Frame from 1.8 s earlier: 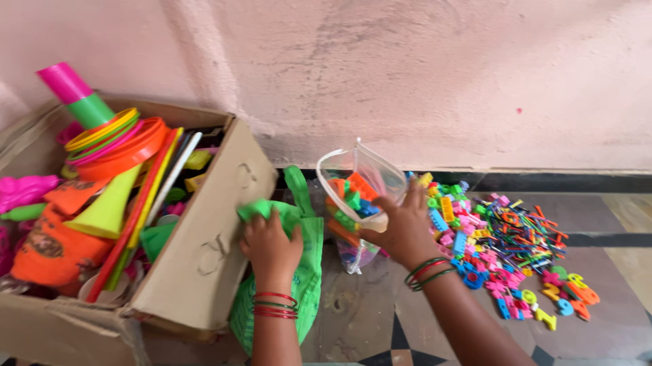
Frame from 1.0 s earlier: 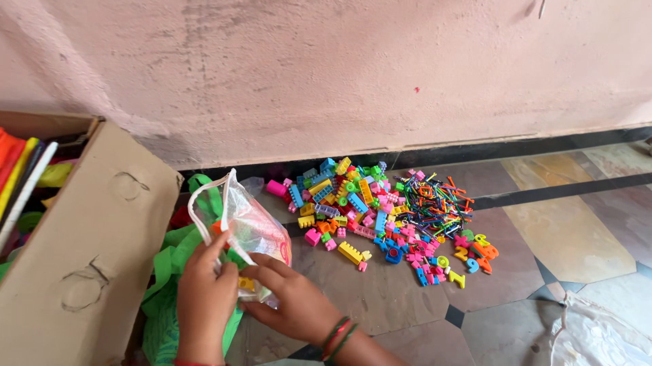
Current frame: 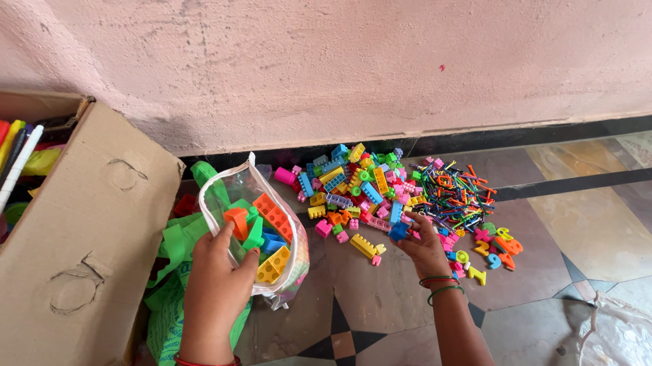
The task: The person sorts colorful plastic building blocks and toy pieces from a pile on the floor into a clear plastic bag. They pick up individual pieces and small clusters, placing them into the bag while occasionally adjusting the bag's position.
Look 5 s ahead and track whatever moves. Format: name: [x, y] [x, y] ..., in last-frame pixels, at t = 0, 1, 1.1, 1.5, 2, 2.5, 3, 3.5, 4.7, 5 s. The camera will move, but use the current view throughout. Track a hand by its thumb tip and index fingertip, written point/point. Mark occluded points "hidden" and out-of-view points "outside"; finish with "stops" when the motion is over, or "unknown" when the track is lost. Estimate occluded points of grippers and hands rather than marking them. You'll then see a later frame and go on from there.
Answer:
clear zip bag of large blocks: [256, 234] [255, 230] [251, 212] [262, 229] [263, 231] [261, 232] [257, 234] [258, 234] [296, 266] [302, 261]
large blue block: [398, 232] [265, 226] [243, 237] [271, 230] stops
large pink block: [323, 229] [323, 229] [323, 229] [323, 229] [323, 229] [323, 229] [320, 231] [335, 181] [267, 309] [267, 309]
left hand: [255, 251]/[229, 222] [252, 269]/[231, 214] [253, 269]/[234, 216] [258, 260]/[230, 215] [272, 250]/[229, 220] [272, 249]/[230, 218] [266, 248]/[224, 218] [269, 255]/[225, 216] [297, 272]/[285, 237] [264, 240]/[236, 220]
right hand: [399, 244]/[405, 214] [281, 248]/[273, 210] [260, 255]/[249, 212] [370, 222]/[381, 204] [456, 250]/[496, 254] [410, 232]/[428, 220] [323, 260]/[321, 239] [334, 206]/[355, 178] [339, 238]/[316, 217] [348, 233]/[327, 210]

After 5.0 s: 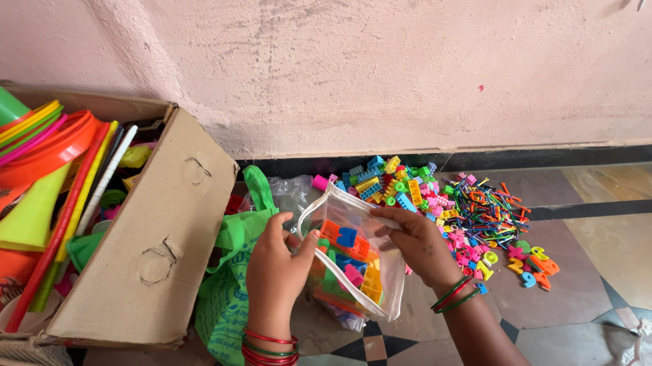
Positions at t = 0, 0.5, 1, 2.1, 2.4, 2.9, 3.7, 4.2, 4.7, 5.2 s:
clear zip bag of large blocks: [349, 259] [359, 260] [358, 273] [328, 285] [323, 284] [334, 278] [311, 251] [317, 235] [328, 240] [275, 271]
green cloth bag: [232, 269] [232, 269] [232, 269] [232, 269] [232, 269] [232, 269] [232, 269] [222, 282] [233, 272] [215, 239]
left hand: [317, 236]/[292, 217] [331, 247]/[323, 224] [325, 234]/[323, 227] [284, 221]/[296, 220] [287, 221]/[298, 222] [291, 218]/[292, 217] [241, 217]/[243, 215] [279, 239]/[259, 231] [256, 251]/[254, 251] [214, 246]/[208, 250]
right hand: [391, 236]/[372, 214] [362, 226]/[356, 204] [345, 216]/[331, 215] [294, 244]/[306, 217] [297, 235]/[303, 227] [296, 228]/[306, 228] [384, 246]/[395, 201] [340, 223]/[346, 215] [342, 224]/[346, 229] [281, 260]/[277, 242]

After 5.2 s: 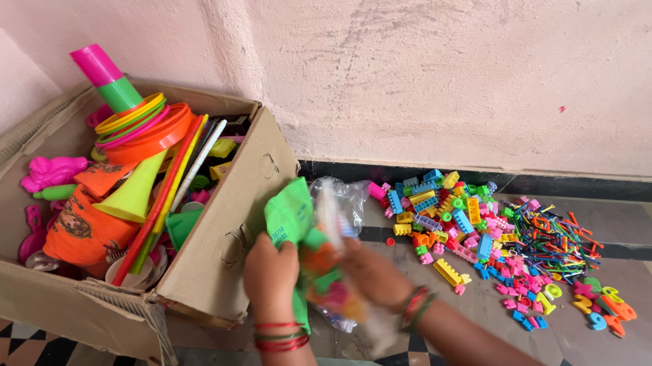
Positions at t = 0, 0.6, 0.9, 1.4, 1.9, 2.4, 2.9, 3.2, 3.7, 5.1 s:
clear zip bag of large blocks: [334, 272] [297, 290] [309, 298] [316, 284] [317, 283] [318, 289] [355, 290] [361, 280] [361, 212] [370, 217]
green cloth bag: [290, 234] [277, 217] [283, 247] stops
large red block: [297, 201] [297, 201] [297, 201] [288, 201] [326, 204] [354, 213] [372, 233] [387, 227] [390, 172] [409, 239]
crumpled clear plastic bag: [341, 203] [341, 203] [341, 203] [341, 203] [370, 202] [320, 206] stops
left hand: [284, 241]/[277, 243] [321, 241]/[297, 217] [309, 241]/[284, 233] [313, 239]/[290, 232] [318, 249]/[297, 229] [296, 293]/[274, 283] [347, 260]/[350, 247] [374, 286]/[360, 268] [394, 293]/[379, 270] [394, 268]/[389, 263]
right hand: [342, 263]/[338, 245] [307, 296]/[295, 283] [324, 267]/[321, 269] [293, 221]/[285, 212] [328, 237]/[325, 219] [364, 198]/[373, 183] [368, 224]/[373, 213] [375, 233]/[390, 212] [375, 178]/[394, 157] [407, 263]/[412, 221]

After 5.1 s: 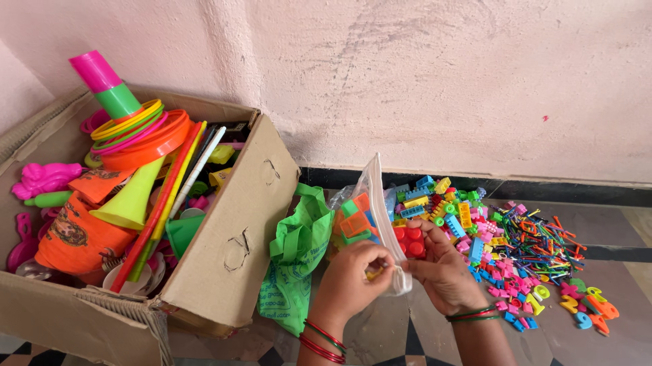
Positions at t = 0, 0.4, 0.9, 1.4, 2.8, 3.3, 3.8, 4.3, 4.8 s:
clear zip bag of large blocks: [369, 222] [367, 224] [360, 258] [360, 256] [369, 256] [370, 283] [362, 288] [338, 278] [319, 246]
large red block: [410, 241] [406, 250] [409, 269] [378, 252] [285, 277] stops
left hand: [392, 271]/[388, 265] [388, 275]/[385, 270] [336, 235]/[312, 220] [344, 251]/[336, 224] [329, 229]/[334, 223] [339, 229]/[339, 240] [331, 233]/[330, 253] [317, 238]/[282, 219] [317, 255]/[303, 219]
right hand: [405, 265]/[409, 224] [404, 278]/[406, 232] [403, 295]/[406, 250] [370, 270]/[376, 224] [350, 235]/[344, 232] [344, 253]/[334, 245] [355, 292]/[342, 284] [378, 271]/[383, 237] [325, 279]/[345, 255]

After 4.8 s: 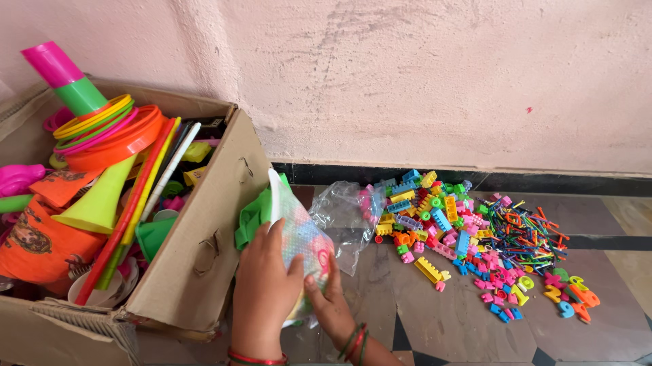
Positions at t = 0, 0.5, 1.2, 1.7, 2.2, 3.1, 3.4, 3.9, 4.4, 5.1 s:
clear zip bag of large blocks: [301, 244] [275, 253] [287, 260] stops
clear zip bag with pink logo: hidden hidden hidden outside outside [442, 267] [385, 243] [407, 259] [427, 259] [415, 252]
left hand: [296, 254]/[281, 217] [352, 266]/[344, 240] [382, 290]/[380, 262] [389, 298]/[390, 271] [457, 324]/[458, 299] [388, 273]/[377, 254] [365, 265]/[343, 240] [393, 270]/[386, 251] [378, 277]/[372, 247] [383, 265]/[353, 229]
right hand: [308, 278]/[329, 252] [316, 301]/[309, 284] [351, 256]/[346, 241] [523, 265]/[543, 256] outside [473, 313]/[457, 309] [434, 327]/[426, 293] [414, 331]/[399, 283] [463, 273]/[464, 261] [477, 266]/[474, 261]

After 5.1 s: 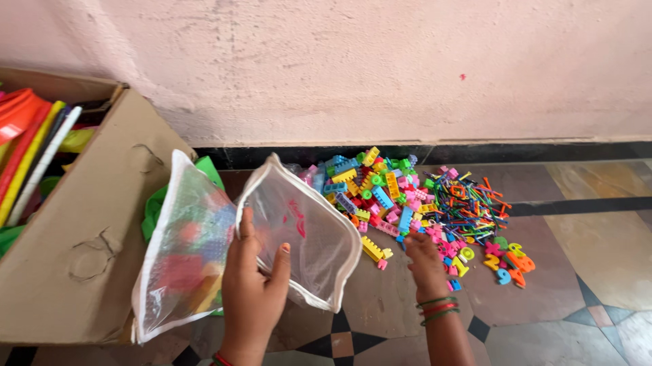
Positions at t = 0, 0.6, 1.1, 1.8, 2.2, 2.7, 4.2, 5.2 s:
clear zip bag with pink logo: [301, 232] [314, 222] [322, 225] [319, 226] [320, 226] [314, 225] [304, 230] [270, 239]
long yellow block: [372, 249] [378, 251] [417, 217] hidden hidden hidden hidden hidden
small pale yellow block: [387, 253] [387, 253] [387, 253] [387, 253] [387, 253] [387, 258] [375, 235] [333, 258]
left hand: [284, 247]/[249, 211] [288, 246]/[284, 224] [303, 248]/[288, 215] [301, 252]/[283, 216] [301, 252]/[279, 216] [296, 250]/[269, 214] [288, 259]/[285, 220] [320, 261]/[319, 252]
right hand: [409, 239]/[409, 234] [369, 274]/[373, 254] [430, 229]/[424, 227] [399, 233]/[400, 224] [426, 227]/[425, 224] [382, 262]/[384, 245] [389, 243]/[371, 235] [348, 260]/[336, 256]

